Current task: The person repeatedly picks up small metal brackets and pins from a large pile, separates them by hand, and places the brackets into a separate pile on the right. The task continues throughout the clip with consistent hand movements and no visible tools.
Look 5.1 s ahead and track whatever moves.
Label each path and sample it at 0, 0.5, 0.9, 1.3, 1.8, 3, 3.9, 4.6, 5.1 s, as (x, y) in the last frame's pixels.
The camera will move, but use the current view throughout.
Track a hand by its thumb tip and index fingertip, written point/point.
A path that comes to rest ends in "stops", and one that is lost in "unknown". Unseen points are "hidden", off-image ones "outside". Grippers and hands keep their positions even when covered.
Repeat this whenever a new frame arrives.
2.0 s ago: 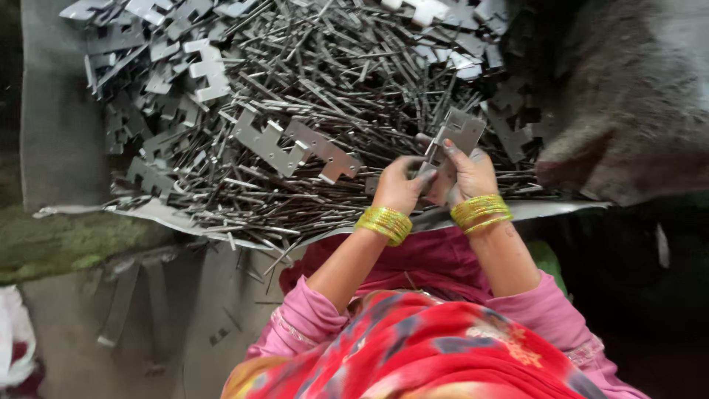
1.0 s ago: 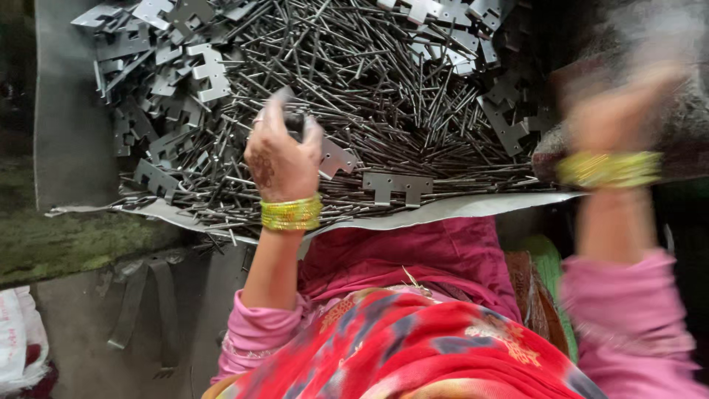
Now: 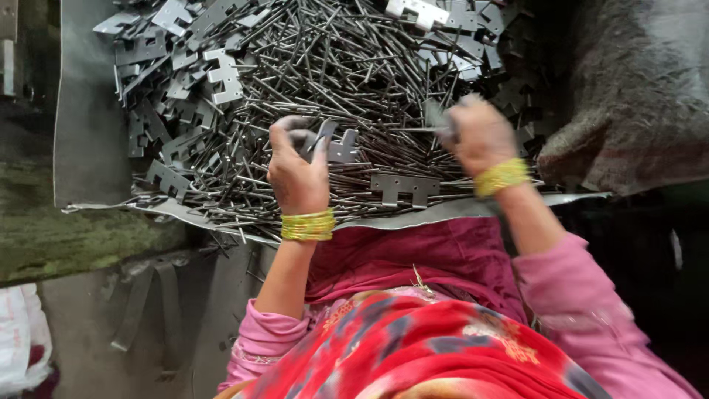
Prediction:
notched steel hinge plate: (439, 117) (477, 142) (461, 169) (420, 174) (393, 180) outside hidden hidden hidden
notched steel hinge plate: (338, 144) (362, 166) (365, 160) (387, 147) (390, 188) outside hidden hidden hidden
notched steel hinge plate: (404, 188) (404, 188) (404, 188) hidden hidden (458, 119) (488, 129) (437, 156) (380, 192)
notched steel hinge plate: hidden hidden hidden hidden hidden (438, 162) (397, 150) (439, 158) (382, 191)
left hand: (325, 140)/(304, 129) (362, 139)/(330, 115) (349, 181)/(330, 146) (372, 155)/(368, 150) (383, 193)/(383, 178) (424, 159)/(423, 152) (378, 151)/(376, 144) (419, 169)/(411, 159) (370, 202)/(377, 180)
right hand: (446, 133)/(454, 127) (486, 112)/(473, 109) (452, 151)/(451, 144) (447, 140)/(423, 141) (409, 163)/(414, 135) (455, 142)/(443, 135) (465, 119)/(464, 111) (450, 132)/(431, 136) (415, 188)/(406, 164)

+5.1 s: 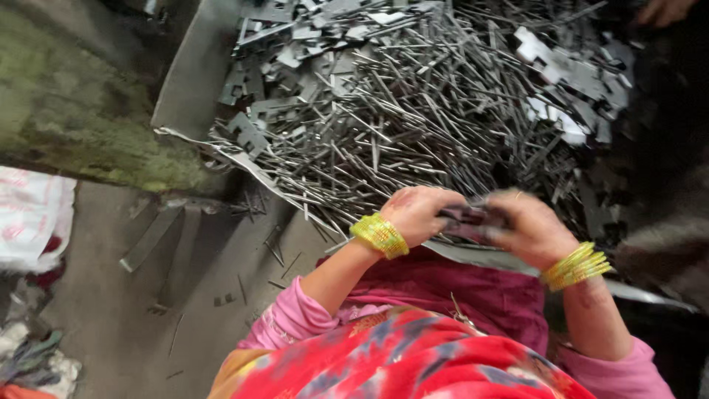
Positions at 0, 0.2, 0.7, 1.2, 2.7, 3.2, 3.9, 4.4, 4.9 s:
notched steel hinge plate: (471, 217) (457, 211) outside outside outside outside outside outside hidden
notched steel hinge plate: (471, 217) (456, 211) outside outside outside outside outside outside hidden
notched steel hinge plate: hidden hidden hidden (534, 160) (673, 312) (680, 319) (539, 255) outside hidden
left hand: (444, 223)/(459, 206) (392, 144)/(398, 143) (311, 97)/(295, 84) (488, 192)/(496, 185) (558, 255)/(575, 241) (564, 220)/(564, 221) (516, 245)/(523, 233) (529, 248)/(521, 236) (522, 229)/(516, 223)
right hand: (486, 228)/(487, 203) (476, 227)/(473, 214) outside (578, 199)/(553, 196) (692, 294)/(689, 277) (687, 302)/(695, 286) (573, 247)/(613, 224) outside (656, 193)/(695, 172)

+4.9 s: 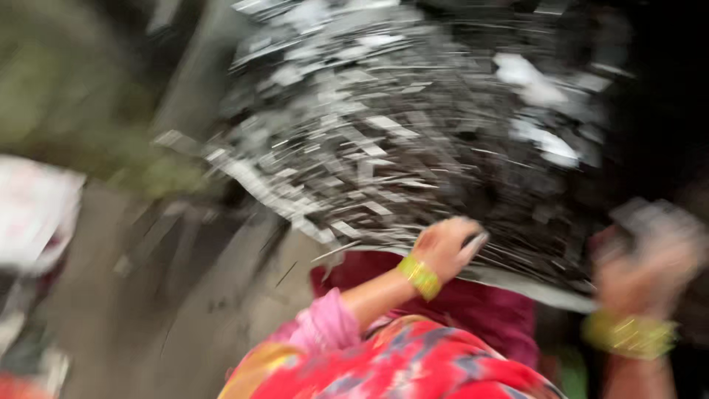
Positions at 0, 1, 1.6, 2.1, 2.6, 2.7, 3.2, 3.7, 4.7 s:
notched steel hinge plate: hidden (415, 136) (502, 227) stops
notched steel hinge plate: hidden hidden hidden hidden (238, 54) (293, 39) (402, 144) stops
notched steel hinge plate: hidden hidden hidden hidden (245, 70) (298, 70) (446, 172) stops
left hand: (482, 239)/(477, 234) (370, 117)/(358, 101) (278, 74)/(270, 85) (266, 70)/(261, 70) (247, 72)/(229, 34) (294, 76)/(274, 33) (274, 104)/(253, 107) (283, 95)/(275, 97) (353, 162)/(329, 149)
right hand: (601, 205)/(634, 186) (502, 255)/(509, 250) (504, 280)/(510, 269) (480, 274)/(487, 262) (466, 238)/(475, 233) (465, 235)/(472, 233) (504, 258)/(509, 250) (494, 256)/(498, 247) (460, 239)/(472, 230)

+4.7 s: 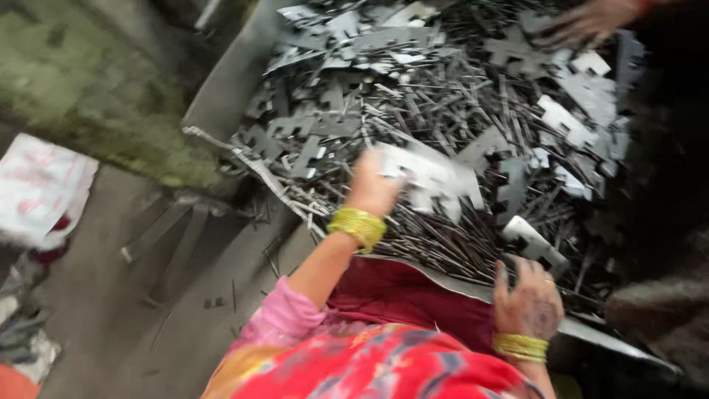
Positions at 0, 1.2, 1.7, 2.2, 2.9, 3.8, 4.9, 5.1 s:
notched steel hinge plate: (512, 188) (513, 189) outside (686, 307) (701, 299) (617, 316) hidden hidden
notched steel hinge plate: (421, 172) (520, 189) stops
notched steel hinge plate: (438, 191) hidden (505, 286) stops
left hand: (410, 173)/(387, 157) (426, 158)/(428, 137) (609, 249)/(658, 207) (603, 203)/(601, 202) (558, 217)/(555, 219) (580, 216)/(581, 205) (471, 191)/(473, 173) (474, 191)/(466, 180)
right hand: (500, 264)/(512, 258) (453, 215)/(478, 186) (665, 358)/(665, 337) (627, 288)/(626, 283) (677, 309)/(670, 318) (586, 282)/(573, 267) unknown

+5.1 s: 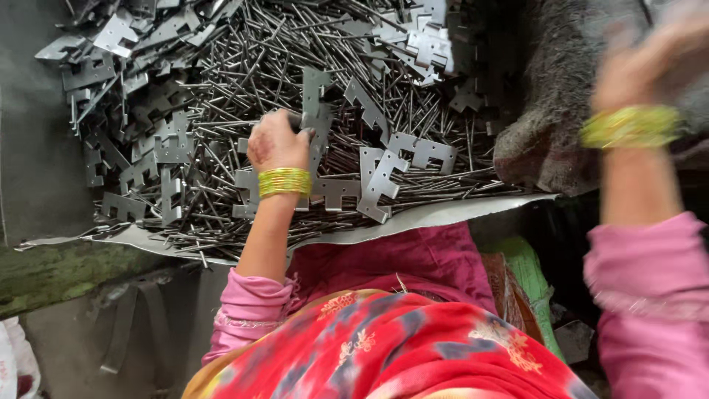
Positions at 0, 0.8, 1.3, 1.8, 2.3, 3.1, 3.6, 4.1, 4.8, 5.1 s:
notched steel hinge plate: (316, 100) (316, 100) (316, 100) (316, 100) (316, 100) (433, 119) (450, 104) (469, 88) (439, 145) (409, 154)
left hand: (311, 133)/(298, 128) (283, 154)/(279, 142) (281, 148)/(276, 132) (392, 128)/(376, 109) (363, 139)/(354, 129) (385, 155)/(388, 131) (363, 153)/(364, 153) (385, 98)/(383, 92) (415, 119)/(414, 111) (406, 129)/(383, 97)
right hand: (640, 32)/(657, 17) (407, 81)/(401, 63) (411, 83)/(414, 74) (420, 120)/(403, 120) (410, 159)/(407, 141) (432, 91)/(418, 99) (422, 86)/(440, 88) (461, 99)/(459, 103) (459, 106)/(430, 107) (417, 117)/(407, 114)

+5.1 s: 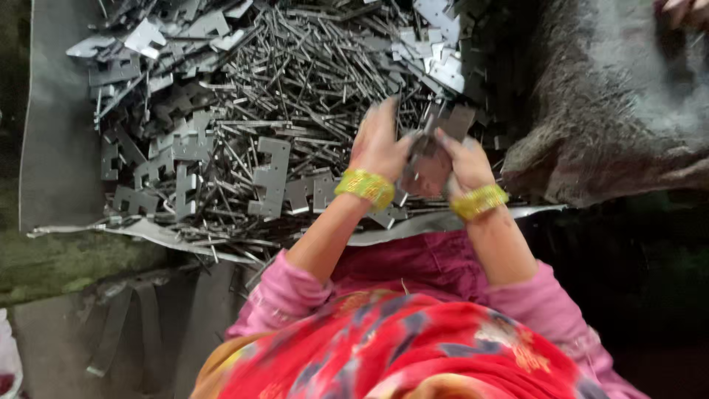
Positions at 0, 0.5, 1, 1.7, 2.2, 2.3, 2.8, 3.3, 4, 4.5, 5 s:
notched steel hinge plate: (420, 153) (420, 153) (420, 153) (450, 151) (520, 148) (514, 147) (464, 153) (472, 102) (674, 85) stops
notched steel hinge plate: (440, 153) (490, 143) outside outside outside outside hidden hidden hidden hidden hidden
notched steel hinge plate: hidden hidden hidden hidden (463, 51) (481, 78) (465, 151) (473, 103) (677, 61) stops
left hand: (427, 135)/(407, 102) (440, 154)/(443, 140) (398, 149)/(392, 139) (394, 112)/(396, 115) (470, 88)/(468, 80) (461, 91)/(456, 87) (475, 127)/(479, 108) (445, 122)/(442, 121) (449, 114)/(451, 107) (412, 101)/(413, 96) (450, 95)/(446, 96)
right hand: (438, 124)/(427, 121) (520, 147)/(521, 132) (554, 115)/(556, 110) (458, 131)/(453, 132) (508, 137)/(512, 130) (504, 142)/(509, 132) (499, 118)/(452, 122) (498, 71)/(540, 46) (590, 87)/(595, 80) (460, 130)/(477, 129) (531, 95)/(545, 92)

